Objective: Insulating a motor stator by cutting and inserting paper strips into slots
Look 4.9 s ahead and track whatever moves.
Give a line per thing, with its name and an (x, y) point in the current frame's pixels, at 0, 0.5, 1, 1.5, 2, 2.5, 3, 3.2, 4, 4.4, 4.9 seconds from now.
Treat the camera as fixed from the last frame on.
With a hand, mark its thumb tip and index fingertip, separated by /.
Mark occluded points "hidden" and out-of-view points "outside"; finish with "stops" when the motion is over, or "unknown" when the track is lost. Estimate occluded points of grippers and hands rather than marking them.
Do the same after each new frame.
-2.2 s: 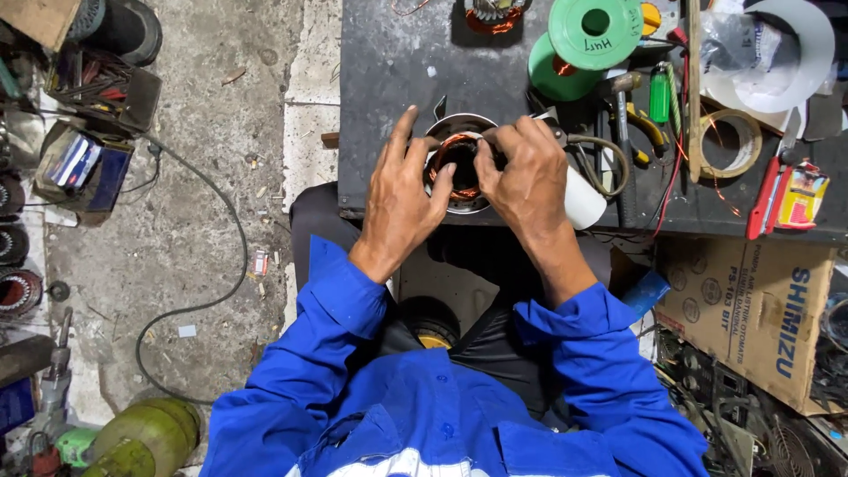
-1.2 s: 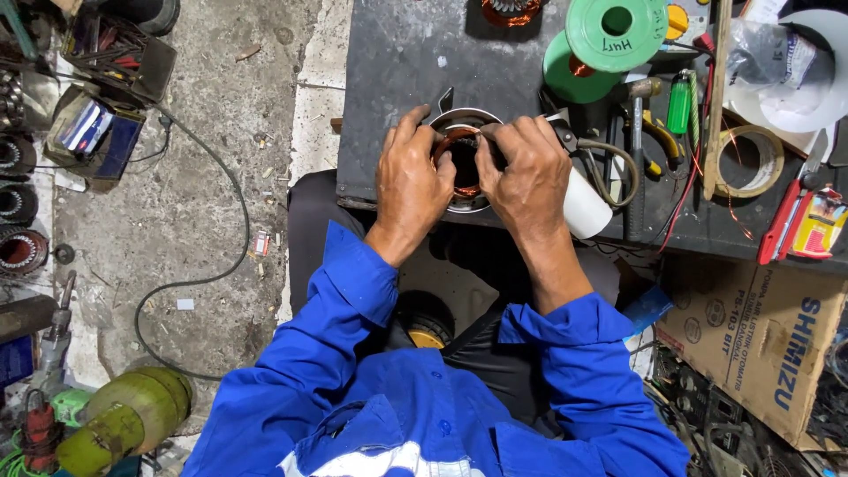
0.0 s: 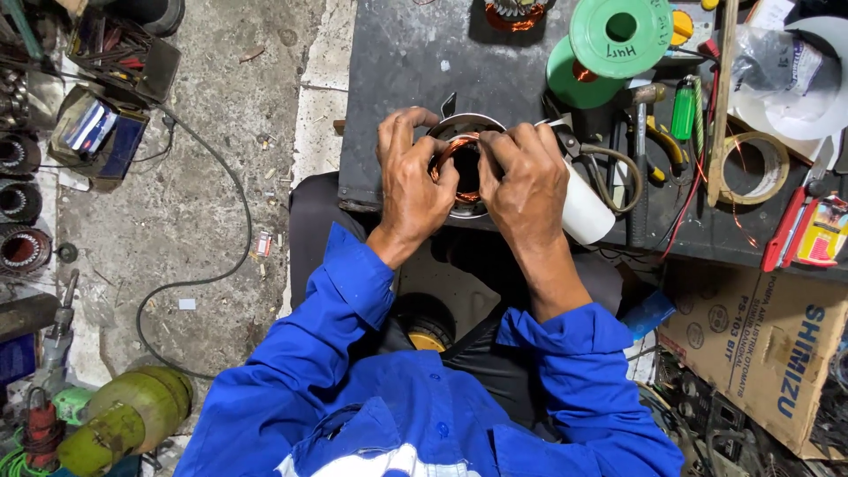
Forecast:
left hand: (447, 164)/(444, 156) (447, 163)/(445, 155) (444, 162)/(444, 155) (444, 162)/(443, 154) (446, 154)/(437, 144) (460, 146)/(441, 145) (454, 134)/(451, 127) (470, 134)/(465, 132) stops
right hand: (485, 141)/(481, 142) (484, 142)/(481, 141) (495, 156)/(495, 153) (498, 155)/(495, 153) (497, 157)/(498, 148) (495, 157)/(498, 147) (498, 162)/(495, 158) (500, 164)/(497, 162) stops

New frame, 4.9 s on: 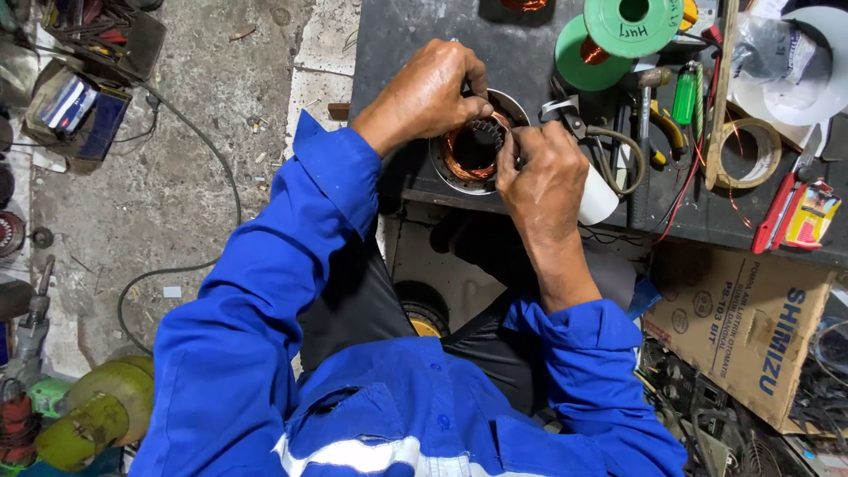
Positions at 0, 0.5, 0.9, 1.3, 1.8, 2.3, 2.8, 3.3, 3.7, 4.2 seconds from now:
left hand: (491, 109)/(480, 104) (494, 110)/(481, 104) (494, 109)/(481, 103) (473, 124)/(482, 101) (455, 121)/(457, 126) (461, 121)/(460, 129) (458, 136)/(453, 134) (454, 135)/(455, 128) (456, 134)/(454, 138) (454, 135)/(455, 137)
right hand: (512, 134)/(516, 142) (514, 139)/(514, 136) (514, 138)/(518, 142) (516, 140)/(520, 143) (518, 143)/(523, 146) (518, 140)/(522, 145) (501, 121)/(500, 101) (496, 114)/(482, 100) (470, 109)/(479, 106) (476, 111)/(477, 106)

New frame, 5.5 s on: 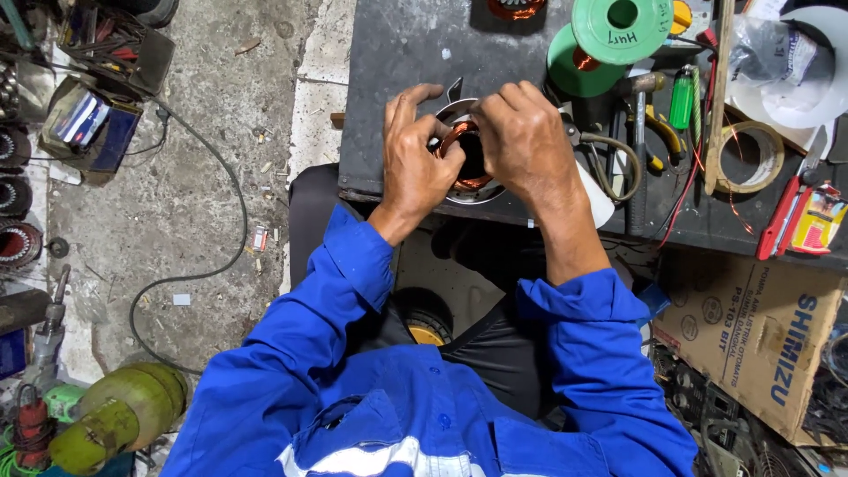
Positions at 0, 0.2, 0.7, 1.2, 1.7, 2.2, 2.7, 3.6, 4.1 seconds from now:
left hand: (447, 144)/(445, 147) (450, 146)/(449, 150) (454, 142)/(453, 148) (454, 141)/(454, 146) (454, 143)/(454, 146) (465, 142)/(453, 135) (479, 136)/(480, 122) (470, 135)/(493, 122) (476, 135)/(492, 122)
right hand: (478, 109)/(486, 118) (479, 120)/(478, 114) (483, 121)/(491, 116) (496, 122)/(492, 123) (495, 123)/(493, 123) (506, 124)/(497, 116) (514, 150)/(508, 139) (507, 146)/(501, 141) (501, 140)/(505, 139)

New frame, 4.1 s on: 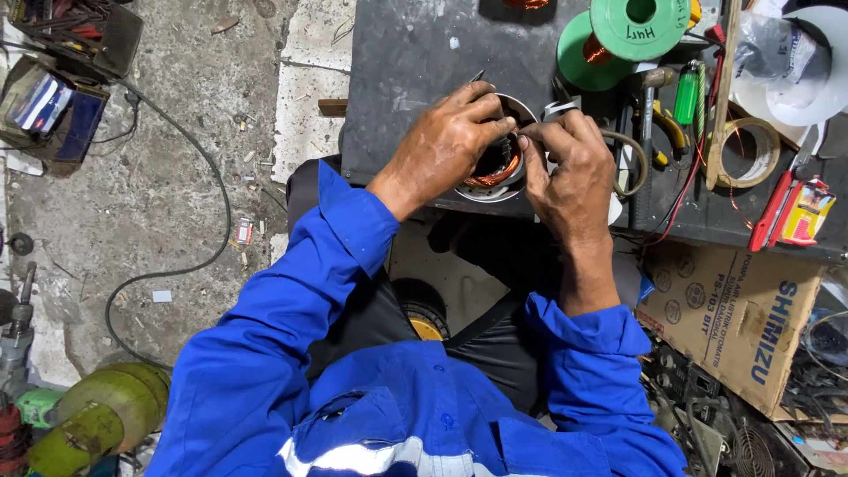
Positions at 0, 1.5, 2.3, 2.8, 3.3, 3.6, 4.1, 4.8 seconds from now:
left hand: (493, 131)/(511, 118) (465, 113)/(487, 107) (481, 129)/(479, 109) (467, 135)/(467, 130) (463, 147)/(469, 131) (464, 155)/(469, 144) (495, 172)/(476, 137) (496, 166)/(478, 132)
right hand: (522, 137)/(525, 136) (535, 154)/(528, 139) (528, 149)/(530, 131) (516, 138)/(516, 113) (499, 146)/(484, 103) (516, 153)/(486, 121) (515, 144)/(490, 127) (513, 128)/(498, 112)

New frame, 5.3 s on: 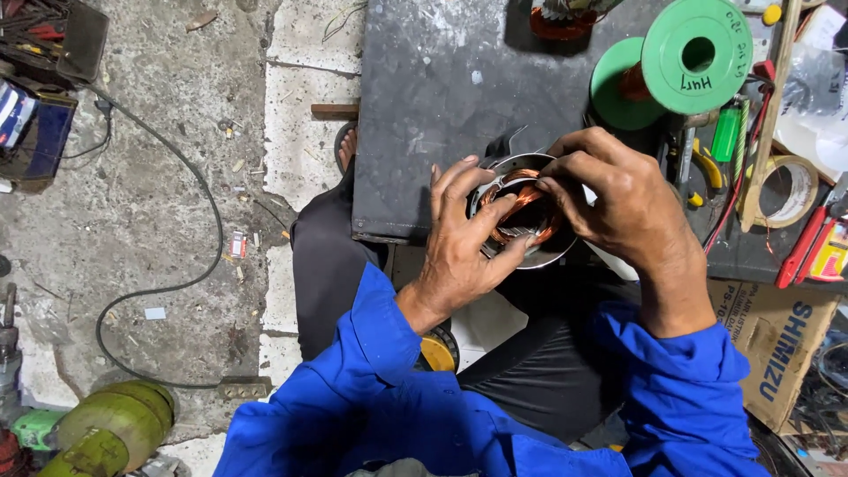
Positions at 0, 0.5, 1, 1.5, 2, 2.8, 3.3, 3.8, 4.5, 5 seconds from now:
motor stator with copper windings in metal housing: (525, 211) (524, 211) (525, 209) (524, 211) (519, 214) (527, 211) (525, 211) (526, 208) (520, 231) (521, 232)
small white insulation paper strip: (519, 183) (519, 181) (518, 186) hidden hidden (523, 182) (521, 183) (522, 181) (521, 215) (525, 216)
left hand: (531, 236)/(514, 201) (529, 235)/(514, 201) (528, 234)/(514, 200) (524, 232)/(516, 200) (513, 236)/(502, 215) (521, 232)/(512, 203) (520, 232)/(511, 201) (522, 233)/(509, 196) (522, 271)/(507, 225) (524, 268)/(509, 211)
right hand: (545, 177)/(546, 174) (542, 177)/(545, 176) (545, 176)/(538, 182) (529, 169)/(539, 167) (527, 168)/(550, 183) (565, 180)/(556, 167) (548, 194)/(539, 182) (543, 199)/(539, 175) (544, 223)/(536, 219) (545, 218)/(538, 220)

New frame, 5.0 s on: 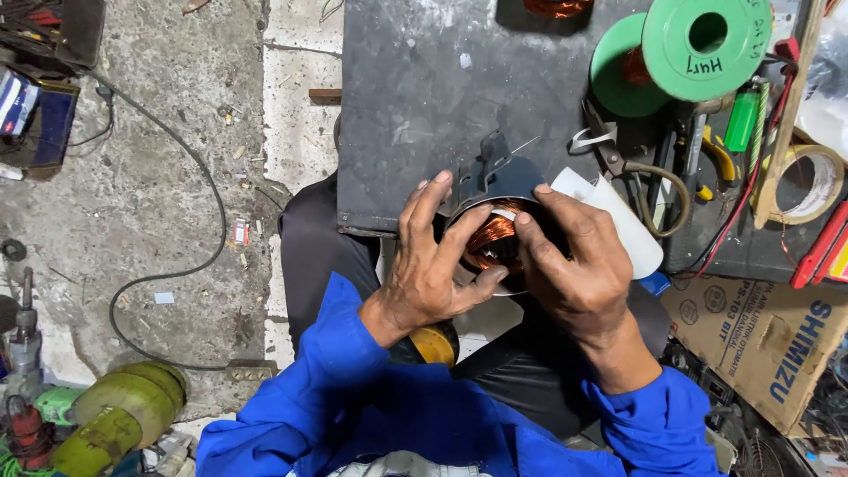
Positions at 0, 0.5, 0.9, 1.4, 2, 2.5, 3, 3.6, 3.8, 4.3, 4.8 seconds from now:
motor stator with copper windings in metal housing: (500, 231) (494, 232) (491, 233) (492, 233) (493, 237) (495, 251) (512, 258) (514, 245) (514, 246) (514, 249) (517, 220)
small white insulation paper strip: (504, 213) (497, 220) (494, 224) (496, 224) (497, 229) (504, 242) (528, 230) (534, 217) (534, 219) (531, 221) hidden
left hand: (505, 267)/(488, 207) (499, 272)/(484, 215) (495, 276)/(479, 220) (496, 277)/(474, 218) (497, 279)/(479, 225) (496, 286)/(485, 225) (509, 280)/(507, 221) (514, 270)/(517, 210) (511, 270)/(516, 212) (508, 270)/(515, 215) (513, 247)/(511, 184)
right hand: (523, 216)/(516, 218) (518, 223)/(513, 226) (515, 224)/(509, 229) (514, 226)/(512, 234) (513, 234)/(509, 240) (523, 249)/(519, 260) (546, 242)/(544, 248) (548, 233)/(545, 234) (542, 236)/(542, 236) (541, 238)/(538, 237) (538, 202)/(541, 201)

